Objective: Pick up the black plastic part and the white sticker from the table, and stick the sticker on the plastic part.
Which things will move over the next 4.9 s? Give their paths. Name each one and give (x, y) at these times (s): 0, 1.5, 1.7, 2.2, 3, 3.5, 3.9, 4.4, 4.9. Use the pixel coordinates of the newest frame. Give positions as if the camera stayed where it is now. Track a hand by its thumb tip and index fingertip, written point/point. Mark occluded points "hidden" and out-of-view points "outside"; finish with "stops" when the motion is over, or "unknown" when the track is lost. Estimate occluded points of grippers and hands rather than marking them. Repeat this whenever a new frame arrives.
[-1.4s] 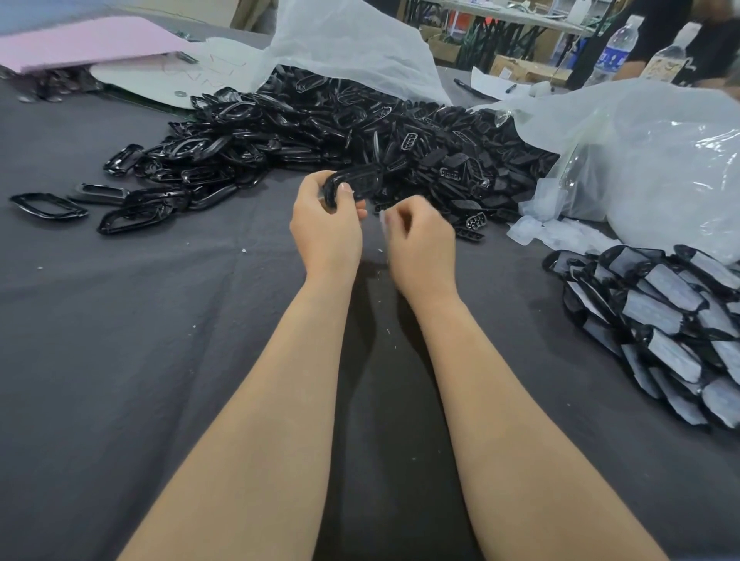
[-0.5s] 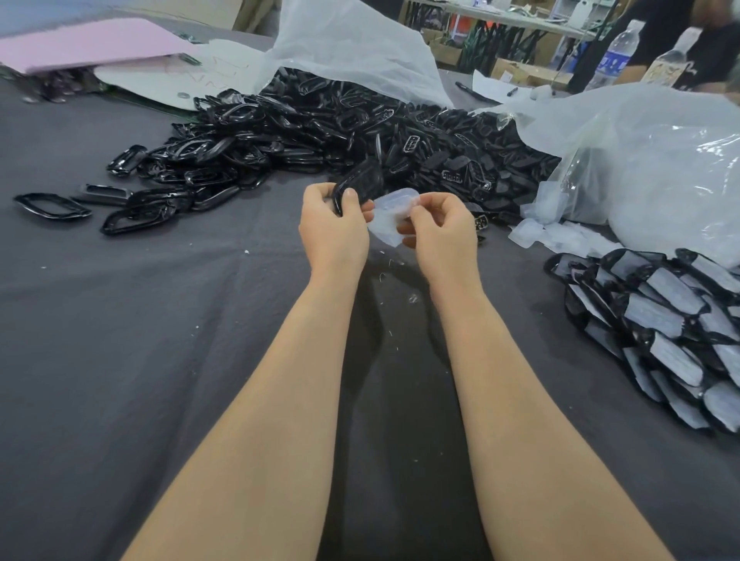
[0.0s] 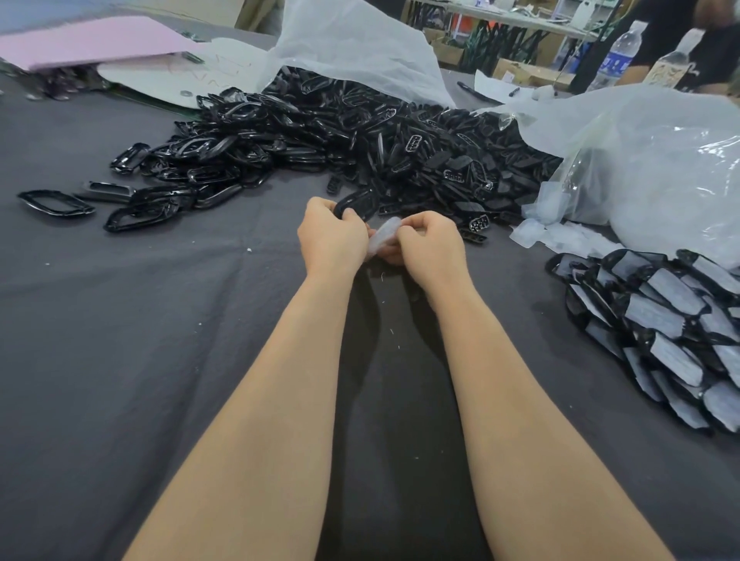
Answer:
black oval plastic part: (356, 205) (399, 205) (401, 206) (405, 208) (404, 210) (406, 210) (400, 206) (396, 202) (401, 205)
translucent white sticker: (385, 231) (401, 206) (403, 208) (407, 207) (406, 210) (407, 210) (403, 206) (397, 201) (402, 204)
translucent white sticker: (379, 241) (387, 259) stops
left hand: (343, 210)/(344, 209) (366, 201)/(386, 185) (370, 201)/(390, 185) (402, 204)/(400, 196) (394, 206)/(391, 191) (392, 210)/(393, 193) (386, 205)/(387, 189) (389, 208)/(383, 190) (386, 210)/(390, 191)
right hand: (405, 236)/(393, 229) (423, 198)/(425, 195) (425, 195)/(426, 195) (428, 198)/(431, 199) (423, 204)/(428, 196) (422, 207)/(427, 199) (417, 204)/(423, 195) (404, 209)/(412, 192) (420, 210)/(418, 197)

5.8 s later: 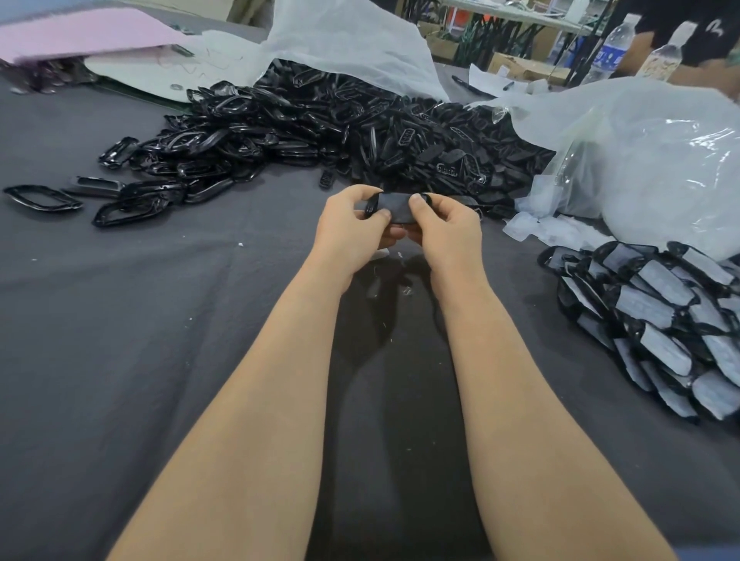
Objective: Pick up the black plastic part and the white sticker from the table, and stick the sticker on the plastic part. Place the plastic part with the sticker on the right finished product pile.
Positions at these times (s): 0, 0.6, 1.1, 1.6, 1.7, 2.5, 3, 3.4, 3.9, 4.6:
black oval plastic part: (397, 207) (393, 208) (395, 211) (391, 208) (391, 208) (392, 203) (440, 190) (652, 249) (653, 263) hidden
translucent white sticker: (397, 207) (394, 208) (395, 212) (392, 208) (392, 208) (393, 203) (442, 190) (655, 250) (652, 264) hidden
left hand: (384, 210)/(387, 193) (384, 204)/(382, 191) (383, 198)/(388, 199) (372, 197)/(378, 195) (373, 196)/(378, 194) (371, 207)/(376, 187) (421, 191)/(419, 180) (628, 238)/(629, 225) (616, 227)/(602, 211) (308, 186)/(311, 174)
right hand: (413, 199)/(401, 205) (411, 203)/(411, 201) (398, 201)/(407, 198) (407, 202)/(404, 198) (406, 202)/(403, 200) (411, 208)/(406, 197) (463, 195)/(464, 183) (701, 258)/(702, 253) (695, 264)/(704, 245) (349, 216)/(361, 206)

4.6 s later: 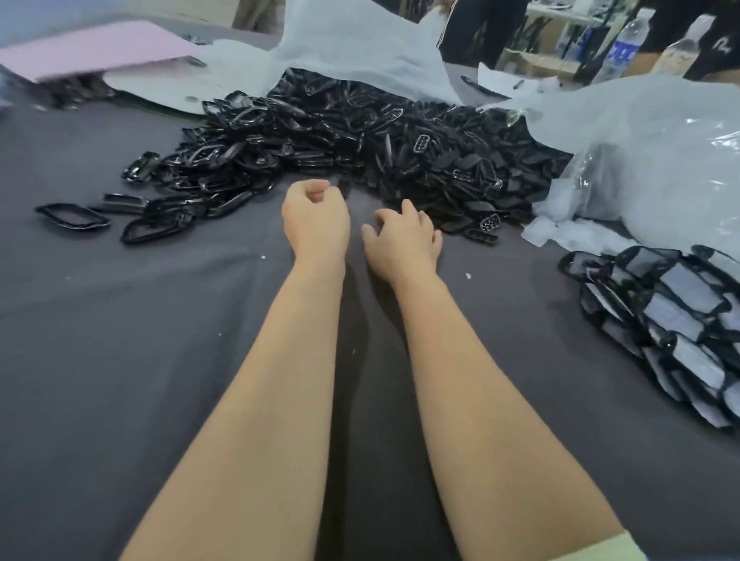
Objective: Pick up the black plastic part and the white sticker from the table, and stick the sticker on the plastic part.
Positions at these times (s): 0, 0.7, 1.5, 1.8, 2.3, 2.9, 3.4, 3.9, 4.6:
black oval plastic frame: hidden hidden hidden hidden (322, 188) (401, 200) (371, 200) (373, 203) (395, 206)
small black plastic insert: hidden (414, 205) (431, 242) (431, 242) (431, 242) (431, 242) (431, 242) (431, 242) hidden
small black plastic insert: (480, 236) (480, 236) (480, 236) (480, 236) (480, 236) (480, 236) (473, 236) (465, 236) (401, 207)
left hand: (327, 196)/(330, 184) (395, 187)/(401, 204) (256, 168)/(254, 153) (127, 161)/(93, 157) (266, 179)/(246, 167) (371, 189)/(368, 186) (343, 207)/(352, 192) (349, 207)/(354, 195) (391, 205)/(394, 191)
right hand: (367, 224)/(377, 213) (427, 215)/(423, 196) (302, 218)/(295, 204) (175, 242)/(175, 190) (330, 198)/(320, 196) (418, 204)/(418, 198) (481, 233)/(485, 220) (478, 241)/(478, 228) (419, 211)/(411, 203)

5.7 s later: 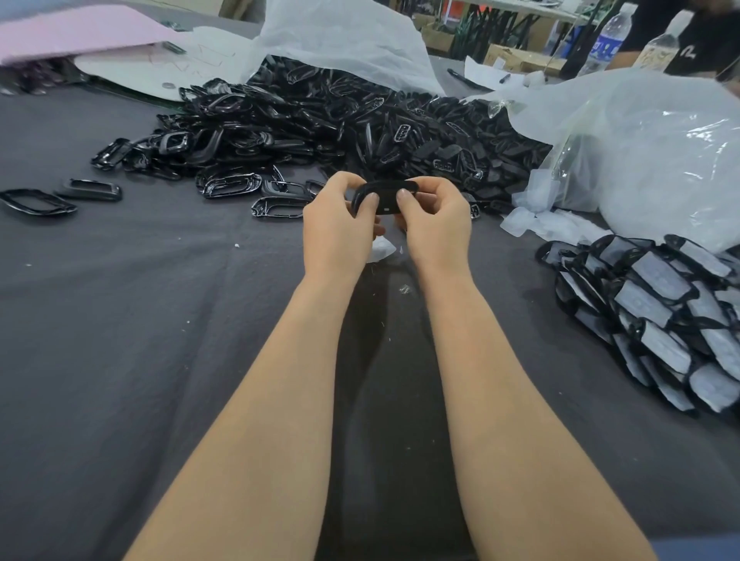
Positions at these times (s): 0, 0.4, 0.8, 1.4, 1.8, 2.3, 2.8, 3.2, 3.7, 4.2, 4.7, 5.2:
translucent white sticker: (380, 249) (380, 249) (380, 249) (380, 249) (379, 223) (398, 197) (361, 222) (387, 208) (430, 189) (423, 165) (384, 182) (398, 183)
translucent white sticker: (382, 250) (382, 250) (382, 250) (382, 250) (380, 225) (399, 203) (361, 225) (379, 215) (396, 223) stops
black oval plastic frame: (384, 197) (389, 192) (390, 192) (354, 186) (335, 181) (349, 179) (360, 173) (359, 199) (363, 211) (360, 185) (375, 183) (394, 185)
small black plastic insert: (386, 197) (390, 192) (393, 192) (358, 185) (340, 178) (354, 177) (365, 172) (363, 198) (367, 211) (365, 184) (380, 183) (397, 185)
left hand: (369, 193)/(369, 186) (367, 186)/(373, 174) (376, 186)/(379, 174) (338, 188)/(335, 174) (322, 183)/(315, 169) (335, 183)/(328, 169) (347, 180)/(342, 167) (347, 204)/(348, 195) (348, 209)/(353, 202) (346, 189)/(343, 174) (361, 189)/(364, 169) (378, 190)/(383, 171)
right hand: (402, 195)/(402, 187) (403, 192)/(409, 187) (406, 191)/(411, 189) (383, 222)/(390, 217) (390, 214)/(382, 227) (418, 194)/(407, 192) (370, 227)/(366, 221) (388, 208)/(391, 207) (435, 197)/(440, 181) (437, 174)/(434, 167) (401, 183)/(404, 179) (415, 183)/(414, 178)

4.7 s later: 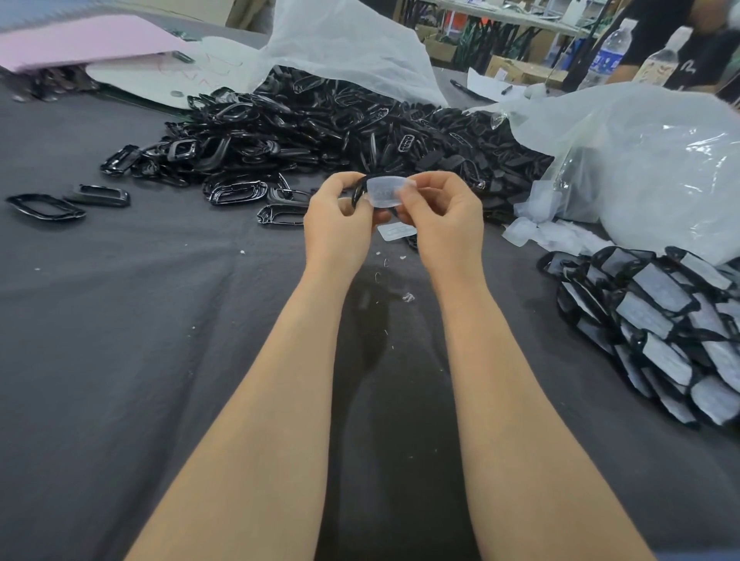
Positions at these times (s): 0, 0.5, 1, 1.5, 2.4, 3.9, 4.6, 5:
translucent white sticker: (388, 191) (403, 193) (410, 195) (399, 195) (392, 207) (388, 204) (390, 203) (399, 206)
black oval plastic frame: (379, 192) (398, 194) (408, 195) (397, 196) (388, 209) (388, 205) (389, 203) (396, 206)
small black plastic insert: (384, 192) (401, 194) (409, 195) (398, 196) (390, 209) (388, 205) (390, 203) (398, 206)
left hand: (366, 197)/(369, 178) (382, 198)/(388, 180) (381, 193)/(396, 181) (384, 205)/(383, 187) (386, 202)/(387, 206) (388, 207)/(392, 200) (382, 206)/(391, 195) (396, 208)/(399, 201)
right hand: (406, 192)/(408, 188) (418, 192)/(418, 188) (421, 194)/(429, 186) (413, 191)/(417, 187) (404, 201)/(401, 201) (400, 199)/(405, 196) (406, 198)/(407, 197) (412, 204)/(411, 205)

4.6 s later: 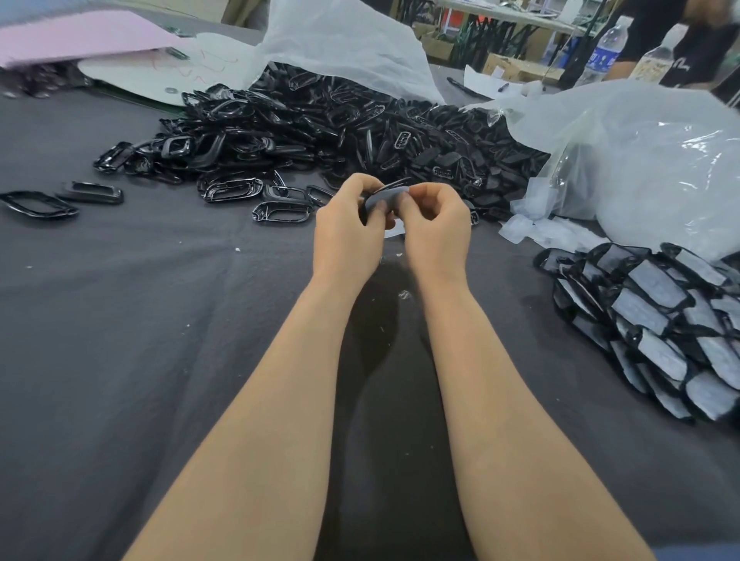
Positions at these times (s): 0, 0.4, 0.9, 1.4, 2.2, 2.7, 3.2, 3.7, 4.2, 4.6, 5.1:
right hand: (402, 195)/(403, 194) (408, 201)/(407, 202) (402, 208)/(404, 200) (395, 203)/(390, 205) (393, 207)/(388, 212) (399, 208)/(398, 201) (396, 210)/(404, 201) (403, 199)/(406, 194) (391, 201)/(392, 195) (404, 202)/(394, 196) (388, 205)/(393, 202)

